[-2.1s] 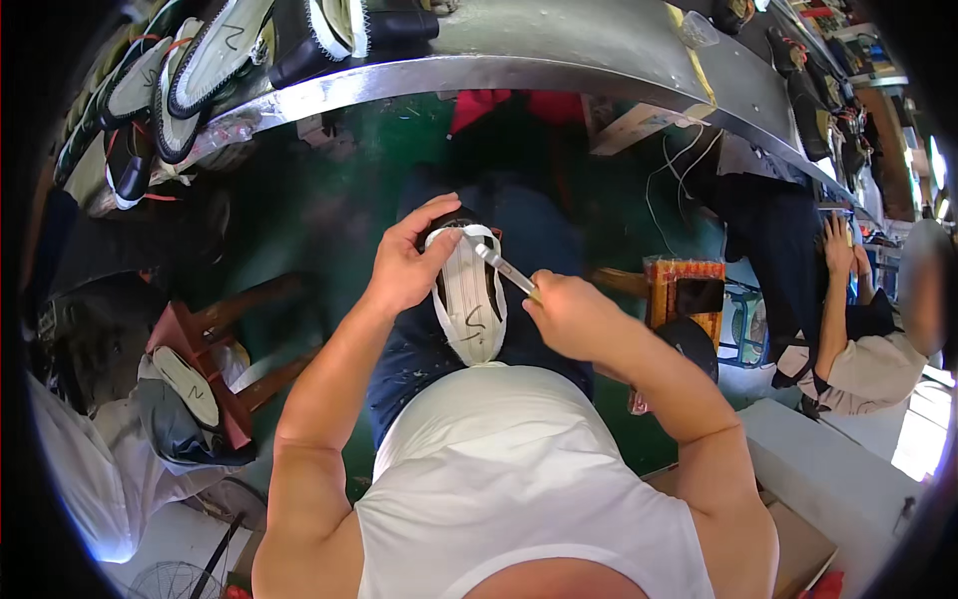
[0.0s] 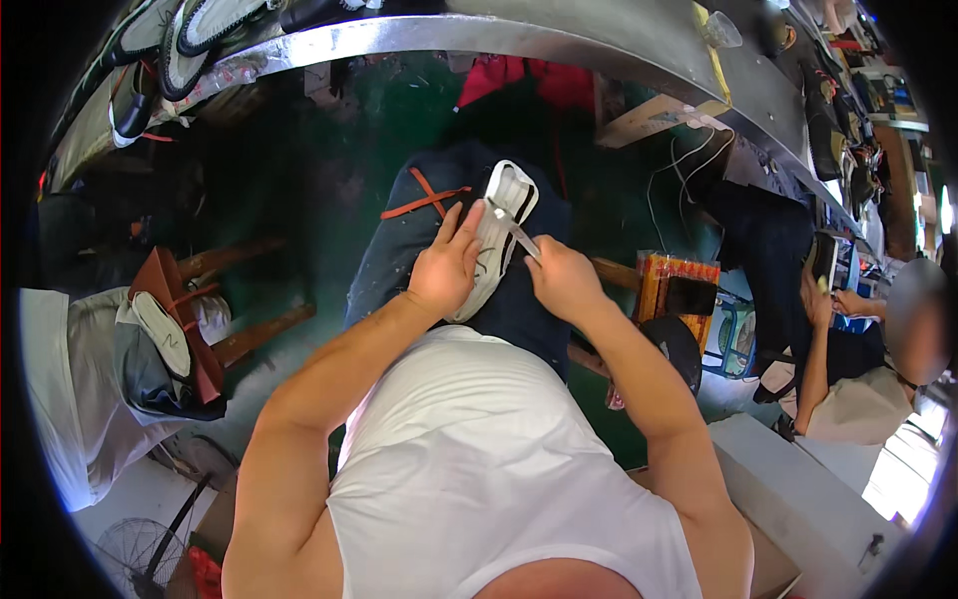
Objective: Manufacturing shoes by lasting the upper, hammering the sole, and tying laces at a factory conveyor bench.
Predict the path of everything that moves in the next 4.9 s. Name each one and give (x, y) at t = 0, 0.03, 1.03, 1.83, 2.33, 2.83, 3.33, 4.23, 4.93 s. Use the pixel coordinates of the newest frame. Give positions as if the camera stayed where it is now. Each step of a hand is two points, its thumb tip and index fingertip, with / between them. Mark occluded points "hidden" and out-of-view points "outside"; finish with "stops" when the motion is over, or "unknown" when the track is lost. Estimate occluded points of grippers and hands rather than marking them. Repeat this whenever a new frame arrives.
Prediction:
lasting pliers with yellow handles: (519, 235) (522, 236) (589, 227) (525, 278) (532, 272) (543, 253) (513, 248) (516, 232) (576, 207)
left hand: (471, 236)/(469, 200) (476, 240)/(474, 201) (437, 284)/(432, 209) (453, 256)/(453, 255) (474, 258)/(464, 215) (486, 255)/(458, 206) (470, 248)/(460, 202) (467, 271)/(439, 221) (496, 278)/(452, 199)
right hand: (532, 255)/(539, 246) (535, 254)/(544, 248) (571, 244)/(567, 243) (543, 315)/(534, 295) (543, 294)/(549, 281) (553, 286)/(555, 277) (503, 274)/(515, 276) (521, 249)/(543, 255) (574, 216)/(559, 232)

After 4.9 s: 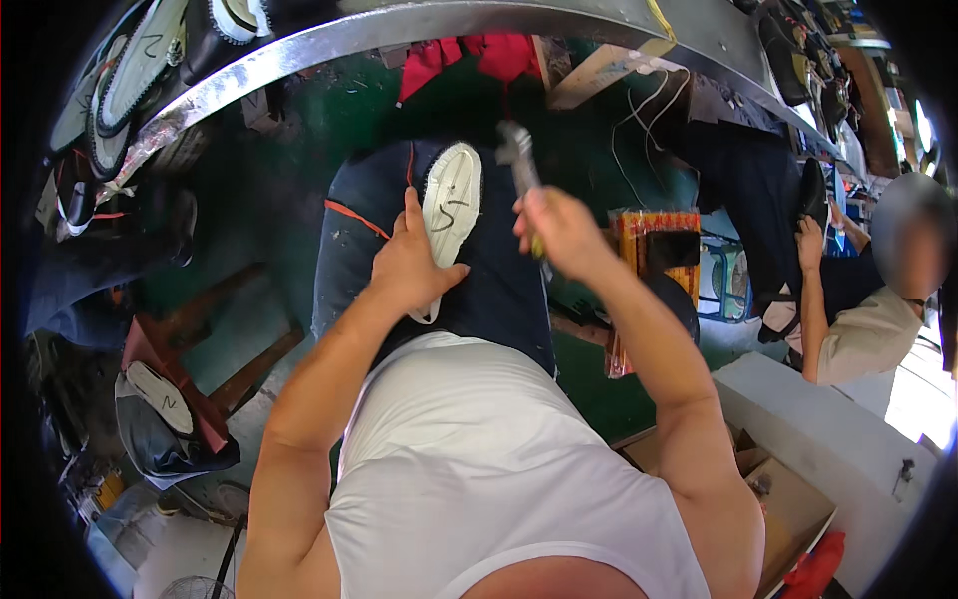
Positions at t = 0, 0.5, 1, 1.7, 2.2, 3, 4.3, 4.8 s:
black shoe with orange laces: (446, 222) (429, 241) (420, 235) (426, 238) (411, 219) (433, 238) (435, 233) (439, 231)
lasting pliers with yellow handles: (527, 183) outside stops
left hand: (463, 272)/(403, 200) (384, 211)/(410, 212) (407, 248)/(406, 224) (352, 213)/(357, 227) (429, 166)/(440, 187) (307, 251)/(316, 245) (420, 226)/(423, 218) (380, 252)/(378, 222)
right hand: (528, 193)/(517, 212) (503, 147)/(513, 156) (456, 272)/(459, 262) (530, 246)/(553, 235) (357, 74)/(399, 91) (529, 210)/(517, 213) (439, 233)/(450, 236) (426, 286)/(470, 199)

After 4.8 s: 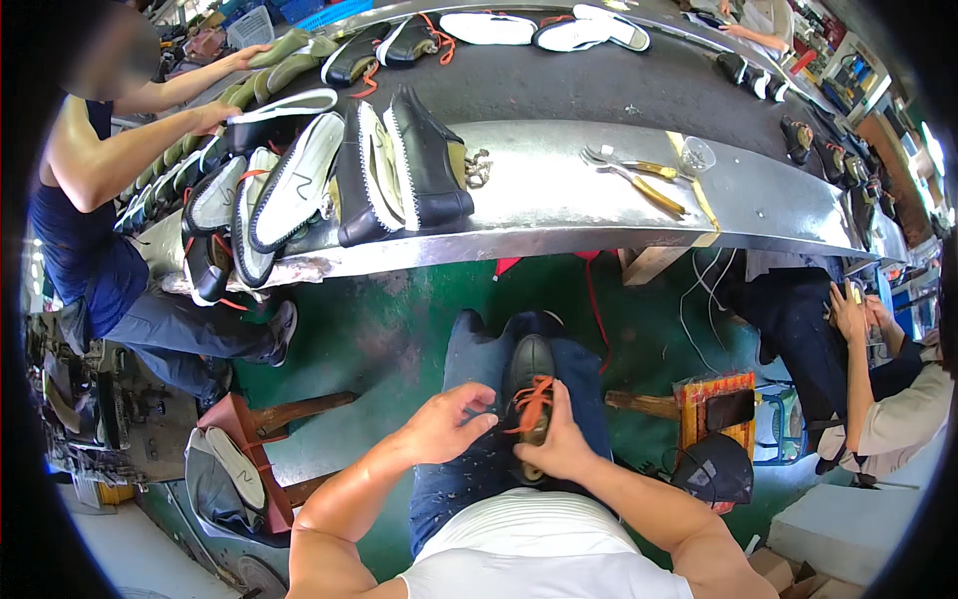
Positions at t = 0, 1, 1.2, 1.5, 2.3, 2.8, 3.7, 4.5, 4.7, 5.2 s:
black shoe with orange laces: (531, 404) (625, 96) (625, 96) (625, 96) (625, 96) hidden hidden hidden hidden hidden
lasting pliers with yellow handles: (633, 180) (633, 180) (633, 180) (624, 181) (648, 345) (569, 339) (570, 298) (559, 453) (558, 440) (542, 407)
black slip-on shoe with white insole: (427, 162) (427, 162) (427, 162) (427, 162) (522, 303) (524, 411) (528, 406) (515, 445) (517, 444) (510, 428)
left hand: (488, 419)/(487, 395) (348, 70)/(342, 80) (376, 60)/(368, 78) (374, 140)/(424, 113) (522, 368)/(498, 294) (521, 385)/(496, 372) (501, 384)/(534, 332) (503, 400)/(507, 358) (507, 397)/(508, 355) (495, 377)/(498, 343)
right hand: (518, 448)/(559, 381) (619, 117)/(633, 90) (636, 215)/(644, 172) (633, 208)/(641, 171) (635, 372)/(624, 365) (545, 389)/(568, 365) (564, 341)/(569, 323) (575, 468)/(552, 468) (560, 464)/(552, 465) (562, 432)/(565, 420)

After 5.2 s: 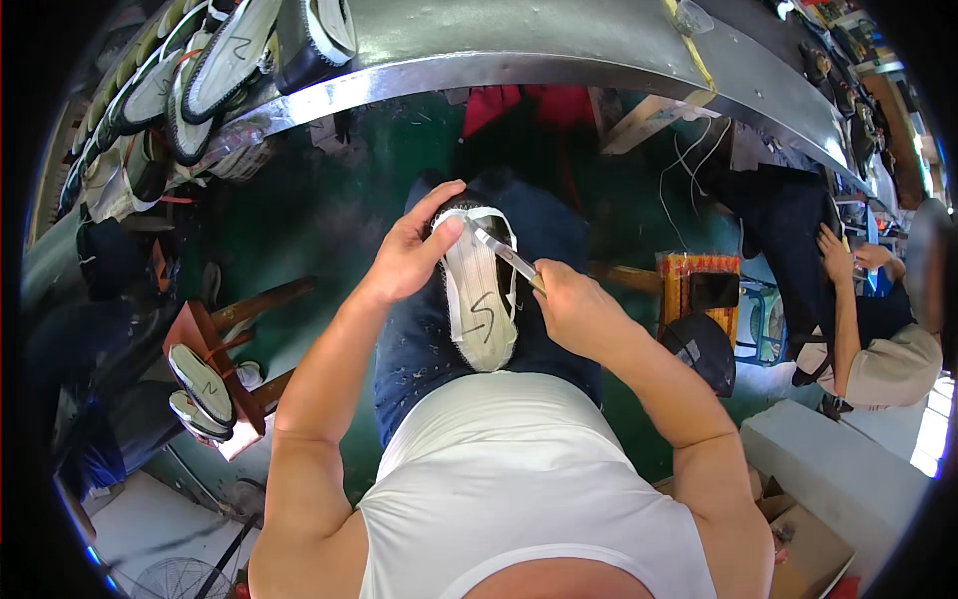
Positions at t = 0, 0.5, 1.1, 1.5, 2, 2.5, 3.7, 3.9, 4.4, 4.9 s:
lasting pliers with yellow handles: (513, 261) (531, 239) (536, 286) (522, 289) (552, 205) (552, 237) (549, 278) (549, 273) (555, 275) (569, 250)
black slip-on shoe with white insole: (477, 285) (473, 273) (508, 272) (502, 259) (505, 256) (506, 262) (523, 262) (513, 260) stops
left hand: (458, 224)/(461, 187) (436, 233)/(436, 219) (497, 310)/(471, 251) (457, 243)/(468, 245) (495, 266)/(489, 225) (481, 298)/(448, 258) (495, 290)/(486, 277) (491, 263)/(484, 234) (500, 285)/(471, 226) (499, 269)/(504, 226)
right hand: (538, 291)/(540, 277) (536, 276)/(541, 272) (566, 307)/(552, 269) (540, 319)/(542, 301) (560, 235)/(573, 236) (553, 247)/(558, 268) (584, 310)/(581, 297) (575, 292)/(577, 276) (571, 296)/(559, 270) (576, 278)/(576, 285)

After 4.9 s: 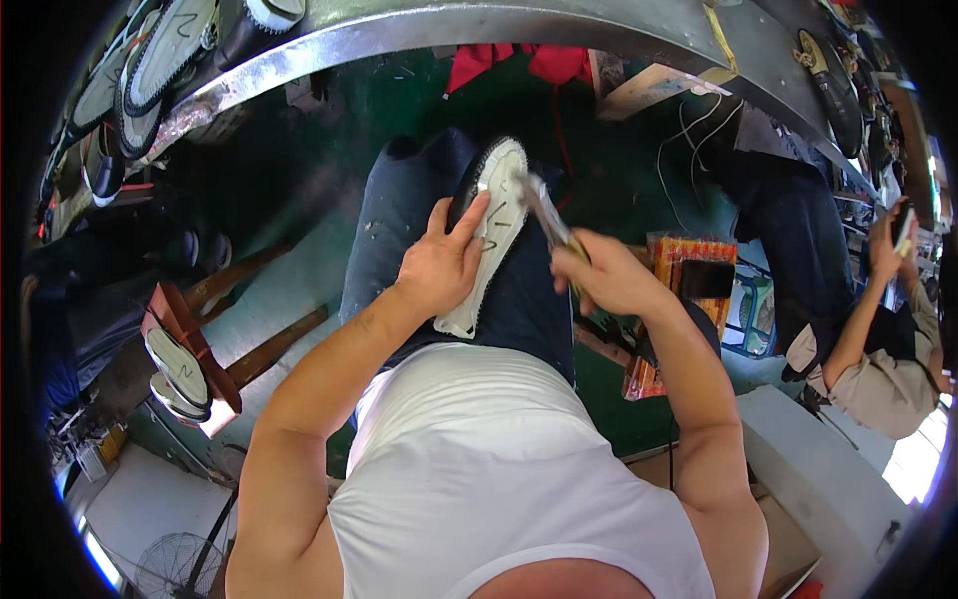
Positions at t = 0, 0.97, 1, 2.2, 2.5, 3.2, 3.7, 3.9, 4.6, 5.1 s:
lasting pliers with yellow handles: (552, 228) (558, 253) (557, 249) (536, 233) (544, 241) (544, 233) (526, 209) (592, 171) (506, 255) (463, 233)
black slip-on shoe with white insole: (484, 237) (448, 223) (441, 205) outside outside outside stops
black slip-on shoe with white insole: (259, 27) (259, 27) (259, 27) (259, 27) (259, 27) outside (403, 161) (467, 236) (454, 243) (420, 259)
left hand: (474, 243)/(481, 196) (414, 260)/(425, 211) (397, 252)/(416, 200) outside outside outside (254, 213)/(275, 152) (430, 256)/(416, 194) (439, 177)/(451, 131) (385, 210)/(398, 160)
right hand: (558, 260)/(558, 266) (557, 256)/(544, 272) (558, 257)/(543, 272) (539, 240)/(526, 260) (549, 249)/(532, 268) (548, 238)/(532, 259) (557, 163)/(522, 174) (584, 159)/(572, 168) (515, 292)/(493, 277) (468, 263)/(469, 239)

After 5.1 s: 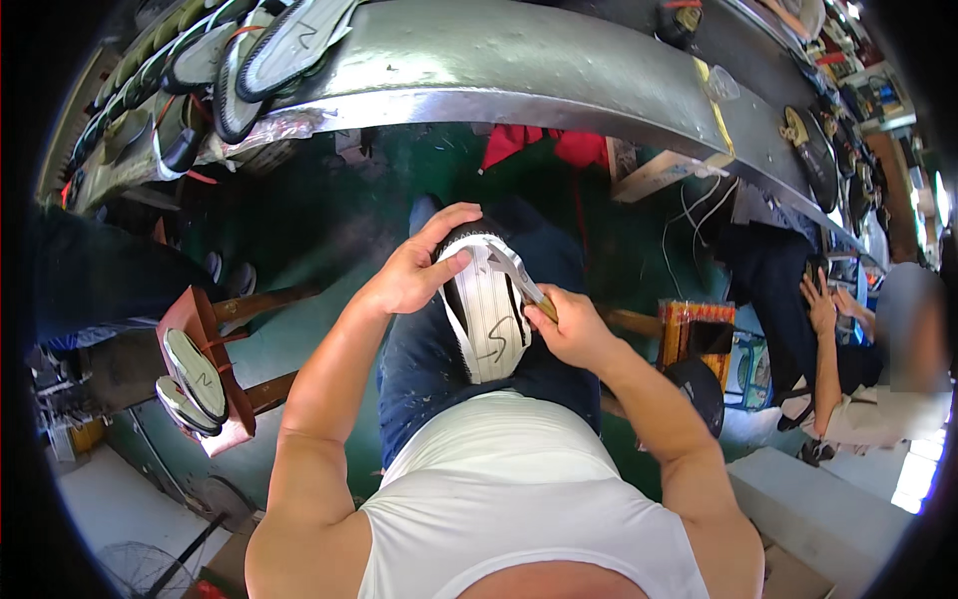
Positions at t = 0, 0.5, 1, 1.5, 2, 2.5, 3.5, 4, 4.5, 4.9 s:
lasting pliers with yellow handles: (524, 285) (555, 289) (566, 292) (572, 339) (558, 321) (585, 256) (608, 304) (567, 319) (543, 333) (558, 303)
black slip-on shoe with white insole: (484, 304) (488, 298) (515, 296) (543, 303) (528, 288) (527, 291) (515, 302) (535, 310) (525, 301) (524, 301)
left hand: (465, 256)/(479, 215) (469, 244)/(472, 207) (475, 323)/(463, 245) (508, 352)/(510, 278) (498, 284)/(490, 267) (530, 306)/(530, 262) (560, 246)/(540, 207) (518, 325)/(512, 309) (511, 301)/(498, 272) (513, 304)/(495, 266)
right hand: (528, 310)/(527, 291) (560, 341)/(556, 333) (536, 321)/(544, 316) (594, 369)/(590, 332) (574, 340)/(578, 315) (590, 285)/(601, 279) (599, 315)/(588, 318) (586, 350)/(587, 343) (547, 355)/(550, 341) (552, 323)/(552, 334)

